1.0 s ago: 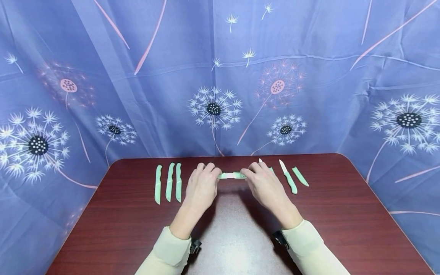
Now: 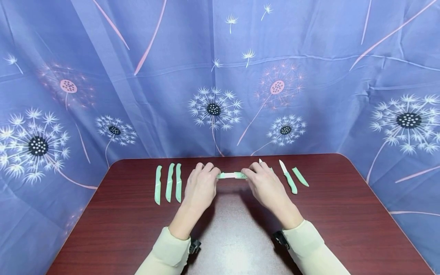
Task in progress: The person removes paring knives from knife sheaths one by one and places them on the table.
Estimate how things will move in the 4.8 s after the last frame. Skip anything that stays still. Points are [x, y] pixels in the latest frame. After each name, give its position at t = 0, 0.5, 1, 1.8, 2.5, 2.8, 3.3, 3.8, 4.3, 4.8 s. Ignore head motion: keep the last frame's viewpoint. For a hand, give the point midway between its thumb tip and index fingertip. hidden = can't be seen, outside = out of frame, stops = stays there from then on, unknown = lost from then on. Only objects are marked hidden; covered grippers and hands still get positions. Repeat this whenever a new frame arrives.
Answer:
green-handled paring knife: [223, 176] [223, 175] [223, 175] [222, 175] [222, 175] [222, 173] [222, 173] [224, 173] [229, 172] [231, 169]
green knife sheath: [243, 176] [244, 175] [244, 175] [245, 174] [246, 174] [249, 172] [252, 172] stops
left hand: [219, 176] [218, 176] [218, 176] [218, 176] [217, 176] [216, 176] [215, 177] [218, 178] [224, 177] [228, 174]
right hand: [247, 175] [248, 176] [248, 175] [249, 175] [249, 174] [253, 173] [256, 173] stops

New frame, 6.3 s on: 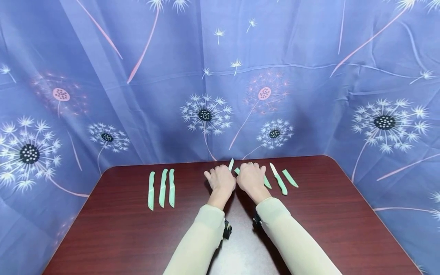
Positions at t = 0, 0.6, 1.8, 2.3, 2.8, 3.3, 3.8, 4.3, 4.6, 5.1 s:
left hand: [230, 175] [231, 178] [238, 178] [239, 178] [238, 178] [234, 175] [228, 172] [214, 174] [206, 174] [186, 173]
right hand: [245, 175] [246, 176] [245, 177] [246, 176] [246, 176] [246, 175] [242, 175] [232, 180] [227, 185] [222, 194]

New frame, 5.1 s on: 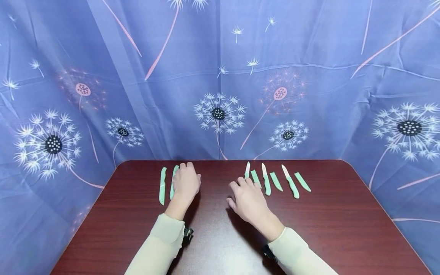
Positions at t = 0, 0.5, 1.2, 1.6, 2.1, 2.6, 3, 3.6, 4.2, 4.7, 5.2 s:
green-handled paring knife: [183, 184] [183, 184] [185, 185] [187, 187] [194, 186] [200, 187] [203, 187] [205, 185] [206, 185] [207, 185] [209, 184]
green knife sheath: [183, 194] [183, 194] [185, 198] [188, 195] [197, 195] [203, 195] [206, 194] [211, 192] [212, 191] [215, 190] [217, 187]
left hand: [197, 170] [188, 169] [186, 169] [188, 170] [191, 170] [195, 172] [199, 173] [202, 176] [202, 177] [203, 181] [205, 182]
right hand: [232, 193] [229, 198] [228, 199] [227, 199] [219, 195] [210, 196] [208, 195] [213, 194] [216, 195] [219, 195] [223, 191]

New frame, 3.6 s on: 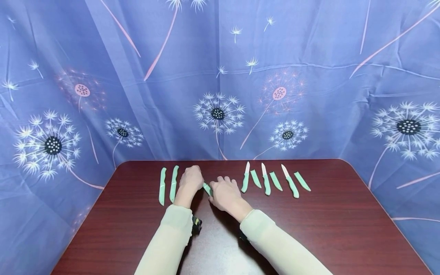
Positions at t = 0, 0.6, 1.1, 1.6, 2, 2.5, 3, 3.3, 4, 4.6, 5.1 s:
green-handled paring knife: [205, 185] [205, 185] [207, 185] [209, 184] [214, 179] [222, 177] [229, 178] [231, 180] stops
green knife sheath: [210, 192] [212, 191] [214, 190] [217, 187] [222, 181] [231, 179] [238, 179] [240, 180] stops
left hand: [202, 176] [201, 177] [203, 181] [204, 182] [206, 179] [214, 178] [220, 180] [222, 182] [226, 182] stops
right hand: [213, 194] [216, 195] [219, 195] [223, 191] [228, 184] [237, 182] [244, 181] stops

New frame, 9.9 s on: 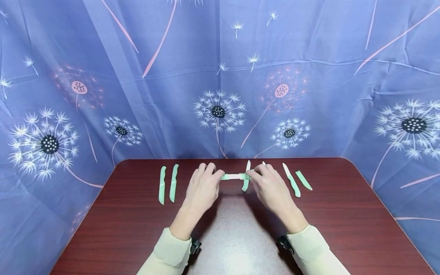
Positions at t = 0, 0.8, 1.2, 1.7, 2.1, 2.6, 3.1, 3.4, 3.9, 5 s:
green-handled paring knife: [227, 176] [226, 176] [226, 176] [225, 176] [225, 175] [224, 175] [224, 174] [224, 173] [224, 170] [222, 165]
green knife sheath: [247, 176] [249, 176] [250, 175] [250, 175] [251, 175] [252, 175] [252, 174] [253, 173] [250, 172] [235, 169]
right hand: [251, 177] [253, 175] [254, 175] [254, 175] [255, 175] [256, 174] [256, 175] [256, 175] [254, 175] [240, 172]

